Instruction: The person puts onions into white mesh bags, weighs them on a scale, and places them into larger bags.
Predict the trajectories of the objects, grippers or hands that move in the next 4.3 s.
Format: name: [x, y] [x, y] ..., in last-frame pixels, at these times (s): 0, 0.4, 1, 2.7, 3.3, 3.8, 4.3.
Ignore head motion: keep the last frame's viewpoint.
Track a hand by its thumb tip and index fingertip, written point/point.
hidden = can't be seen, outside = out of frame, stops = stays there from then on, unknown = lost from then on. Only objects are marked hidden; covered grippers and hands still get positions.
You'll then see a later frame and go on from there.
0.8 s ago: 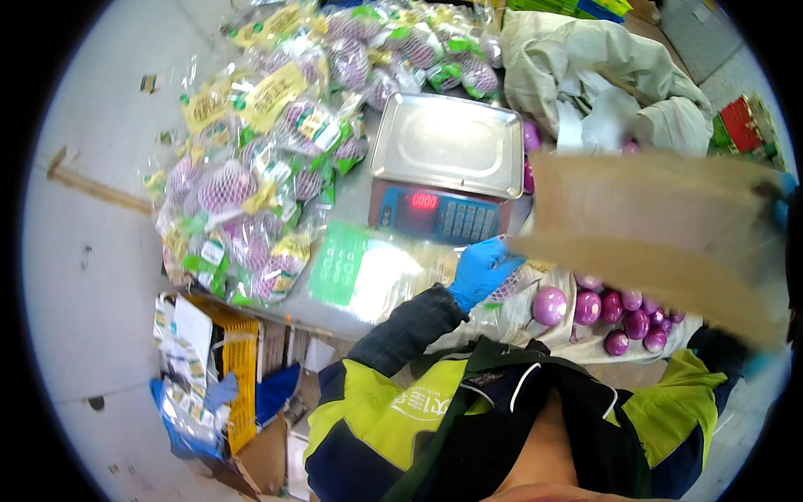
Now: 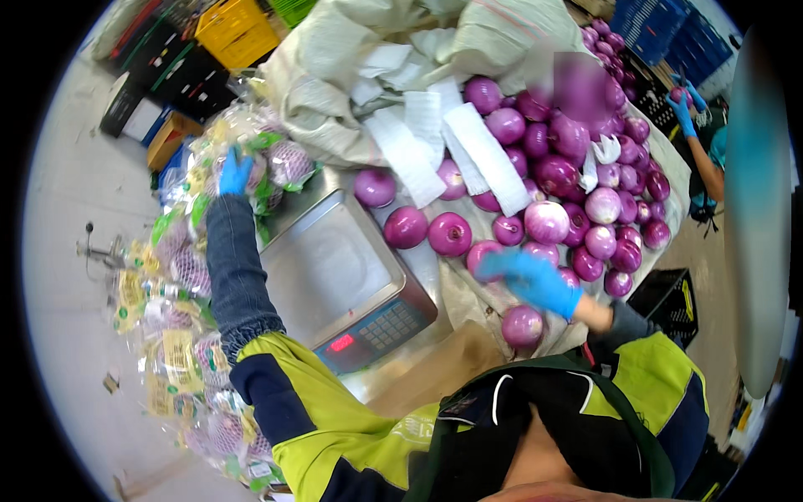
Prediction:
plastic bag of netted onions: [258, 168] [283, 166] [283, 166] [283, 166] hidden hidden hidden
white foam mesh sleeve: [487, 157] [483, 163] [545, 357] [591, 346] [409, 392] [393, 383] [409, 366]
red onion: [625, 255] [625, 255] [625, 255] [576, 339] [402, 412] [389, 400] [396, 383]
red onion: [617, 281] [617, 281] [617, 281] [608, 338] [419, 380] [398, 370] [425, 362]
left hand: [239, 157]/[223, 144] [284, 161]/[258, 141] [568, 285]/[566, 280] [580, 340]/[580, 316] [411, 424]/[417, 416] [399, 421]/[409, 410] [427, 407]/[406, 404]
right hand: [504, 280]/[487, 268] [485, 186]/[493, 152] [591, 304]/[587, 279] [612, 324]/[600, 307] [447, 400]/[435, 401] [398, 347]/[382, 354] [431, 334]/[421, 337]

